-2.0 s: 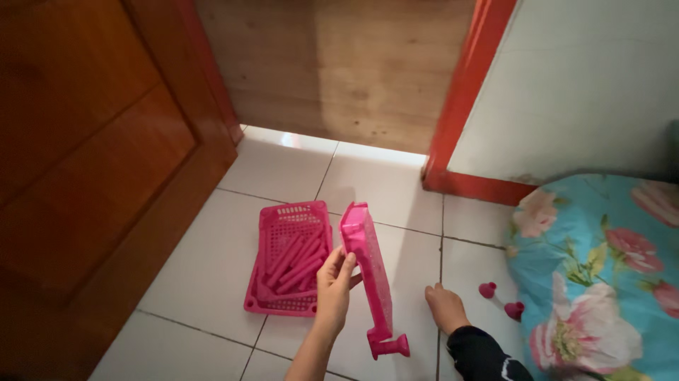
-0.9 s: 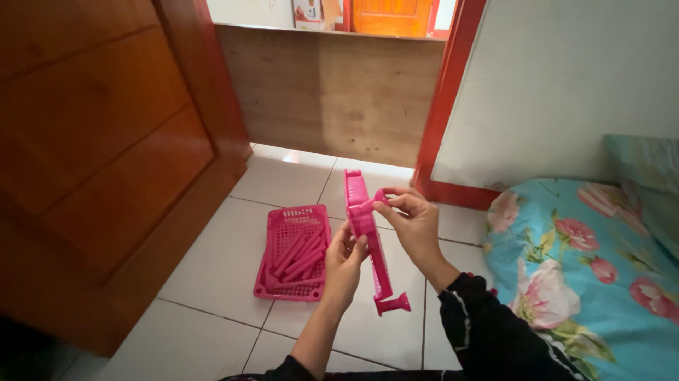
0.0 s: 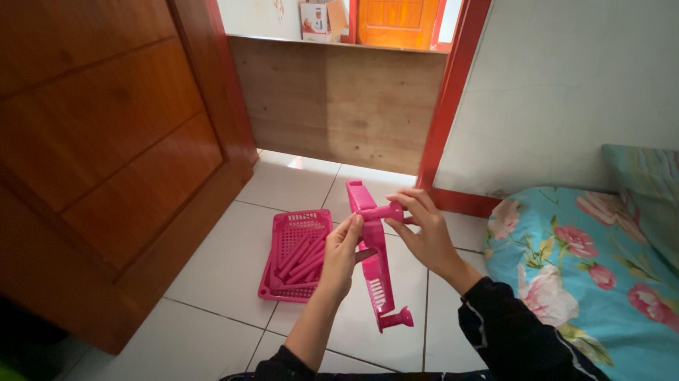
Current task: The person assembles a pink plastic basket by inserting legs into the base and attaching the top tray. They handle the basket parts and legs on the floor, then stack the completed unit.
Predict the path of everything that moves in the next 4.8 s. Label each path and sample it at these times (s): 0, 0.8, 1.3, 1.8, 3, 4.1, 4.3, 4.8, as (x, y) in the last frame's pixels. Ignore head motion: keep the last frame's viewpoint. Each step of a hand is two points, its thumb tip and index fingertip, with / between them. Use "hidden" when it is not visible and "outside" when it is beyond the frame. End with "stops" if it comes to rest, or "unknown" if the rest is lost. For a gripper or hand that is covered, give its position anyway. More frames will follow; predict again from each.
pink perforated base tray: (372, 254) (391, 280) (375, 277) (378, 263) (363, 235) (381, 254) (358, 241) (370, 223)
short pink plastic leg: (384, 213) (382, 225) (380, 227) (386, 226) (384, 233) (389, 231) (389, 227) (379, 224)
left hand: (357, 218)/(372, 215) (355, 220)/(377, 221) (375, 233)/(371, 225) (383, 237)/(373, 220) (378, 239)/(370, 224) (387, 235)/(381, 220) (384, 238)/(371, 218) (372, 230)/(365, 213)
right hand: (387, 221)/(389, 198) (382, 232)/(394, 217) (392, 211)/(395, 225) (402, 208)/(397, 219) (395, 210)/(393, 237) (400, 218)/(404, 226) (406, 207)/(399, 224) (383, 227)/(389, 223)

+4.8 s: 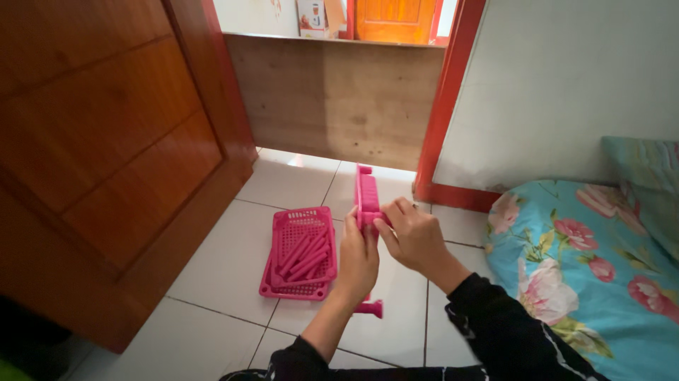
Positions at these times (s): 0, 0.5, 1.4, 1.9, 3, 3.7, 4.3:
pink perforated base tray: (367, 217) (386, 266) (384, 270) (372, 224) (340, 245) (396, 257) (383, 255)
short pink plastic leg: (377, 218) (396, 228) (397, 239) (383, 227) (396, 230) (405, 248) (390, 242)
left hand: (369, 224)/(362, 207) (391, 229)/(390, 212) (415, 265)/(385, 229) (400, 249)/(373, 218) (380, 243)/(375, 213) (425, 276)/(393, 228) (411, 268)/(379, 230)
right hand: (380, 221)/(386, 216) (408, 196)/(366, 218) (406, 214)/(394, 234) (395, 206)/(390, 210) (392, 232)/(404, 232) (424, 217)/(382, 225) (410, 216)/(394, 209)

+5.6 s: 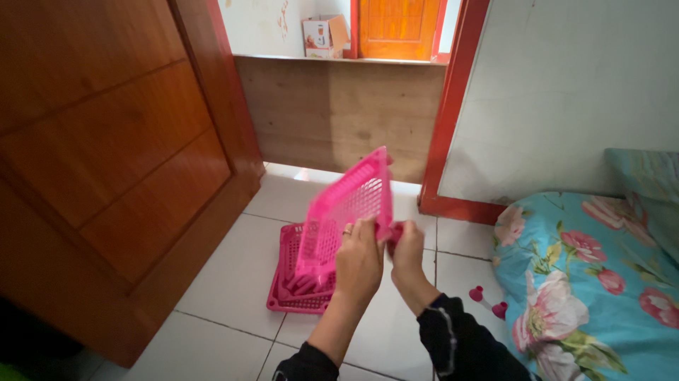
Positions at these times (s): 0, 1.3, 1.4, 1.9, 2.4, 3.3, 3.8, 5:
pink perforated base tray: (345, 217) (372, 223) (373, 223) (375, 220) (378, 222) (373, 220) (377, 232) (404, 242)
short pink plastic leg: (394, 232) (405, 179) (406, 177) (408, 179) (407, 177) (393, 199) (396, 203) (426, 204)
left hand: (385, 237)/(374, 216) (361, 236)/(362, 236) (362, 234)/(361, 237) (364, 245)/(366, 242) (371, 244)/(374, 207) (389, 221)/(375, 212) (396, 226)/(378, 223) (400, 256)/(402, 247)
right hand: (406, 220)/(393, 227) (404, 185)/(404, 172) (404, 182)/(405, 167) (406, 184)/(407, 173) (407, 181)/(407, 171) (406, 185)/(403, 204) (398, 201)/(411, 202) (444, 247)/(448, 199)

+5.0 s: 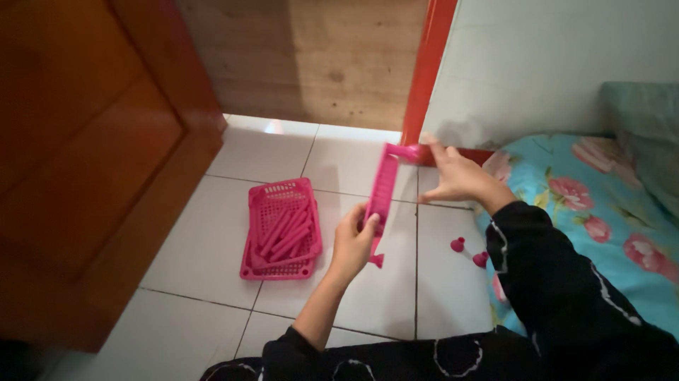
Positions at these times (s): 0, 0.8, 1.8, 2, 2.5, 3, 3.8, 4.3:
pink perforated base tray: (380, 199) (381, 198) (358, 210) (351, 211) (339, 207) (348, 184) (350, 171) (356, 136)
short pink plastic leg: (405, 152) (387, 146) (353, 135) (346, 131) (342, 128) (356, 110) (344, 94) (321, 78)
short pink plastic leg: (458, 244) hidden (368, 189) (368, 189) (362, 195) (379, 199) (377, 217) (414, 216)
left hand: (376, 216)/(378, 205) (367, 195)/(374, 191) (340, 185)/(355, 181) (329, 190)/(347, 173) (329, 188)/(350, 183) (360, 196)/(358, 166) (327, 151)/(345, 138) (368, 229)/(370, 221)
right hand: (426, 199)/(430, 144) (446, 247)/(445, 246) (380, 197)/(378, 194) (379, 200)/(378, 194) (372, 206)/(384, 177) (395, 184)/(389, 185) (387, 210)/(387, 209) (424, 121)/(406, 107)

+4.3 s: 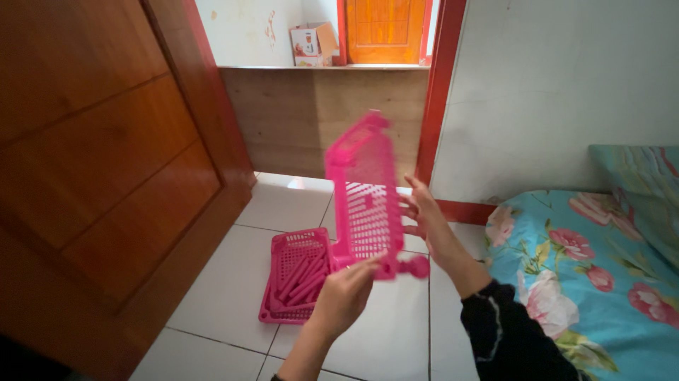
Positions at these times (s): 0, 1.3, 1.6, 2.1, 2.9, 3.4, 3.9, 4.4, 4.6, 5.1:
pink perforated base tray: (366, 201) (398, 250) (394, 259) (378, 256) (359, 254) (350, 248) (363, 260) (354, 267) (352, 259) (370, 272)
short pink plastic leg: (342, 159) (425, 298) (423, 302) (400, 305) (382, 313) (346, 317) (363, 332) (344, 337) (339, 330) (368, 347)
short pink plastic leg: (413, 267) hidden hidden hidden (375, 268) (373, 275) (372, 281) hidden hidden hidden
short pink plastic leg: hidden hidden hidden (418, 232) (364, 211) (376, 221) (379, 229) (383, 237) (382, 233) (383, 230)
left hand: (374, 276)/(376, 268) (400, 256)/(401, 248) (395, 256)/(396, 251) (381, 257)/(379, 244) (359, 252)/(351, 223) (349, 260)/(349, 224) (362, 250)/(357, 216) (360, 257)/(358, 217) (359, 253)/(358, 213) (367, 258)/(362, 218)
right hand: (419, 191)/(407, 179) (483, 297)/(475, 285) (477, 322)/(474, 320) (415, 238)/(412, 229) (372, 222)/(372, 198) (380, 228)/(374, 220) (387, 224)/(388, 225) (393, 224)/(387, 244) (389, 219)/(385, 241) (402, 207)/(394, 227)

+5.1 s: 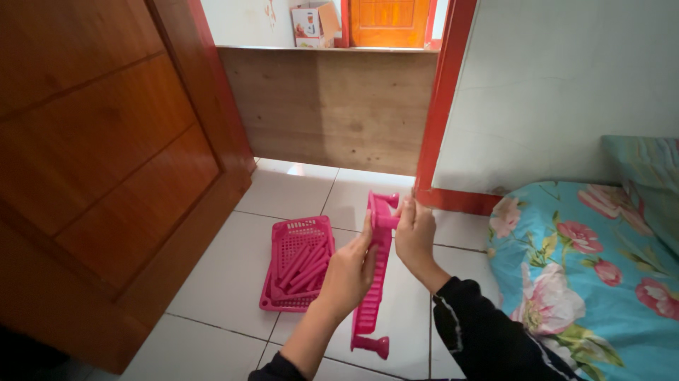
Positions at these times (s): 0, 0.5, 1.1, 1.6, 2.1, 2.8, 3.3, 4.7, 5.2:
pink perforated base tray: (375, 267) (342, 240) (393, 269) (384, 289) (379, 289) (379, 289) (379, 289) (380, 277) (380, 277)
short pink plastic leg: (389, 222) (399, 259) (438, 300) (423, 314) (412, 303) stops
long pink plastic rod: hidden hidden hidden hidden hidden (312, 264) (383, 263) (424, 278) (426, 277)
left hand: (372, 252)/(368, 210) (369, 269)/(387, 241) (343, 290)/(342, 283) (340, 312)/(339, 307) (309, 290)/(305, 284) (311, 273)/(306, 265) (374, 267)/(372, 267) (361, 304)/(364, 306) (361, 306)/(364, 308)
right hand: (409, 198)/(400, 218) (393, 223)/(400, 240) (440, 273)/(442, 283) (429, 297)/(431, 290) (427, 291)/(433, 281) (401, 274)/(401, 264) (401, 257)/(406, 252) (422, 279)/(421, 273) (422, 277)/(427, 275)

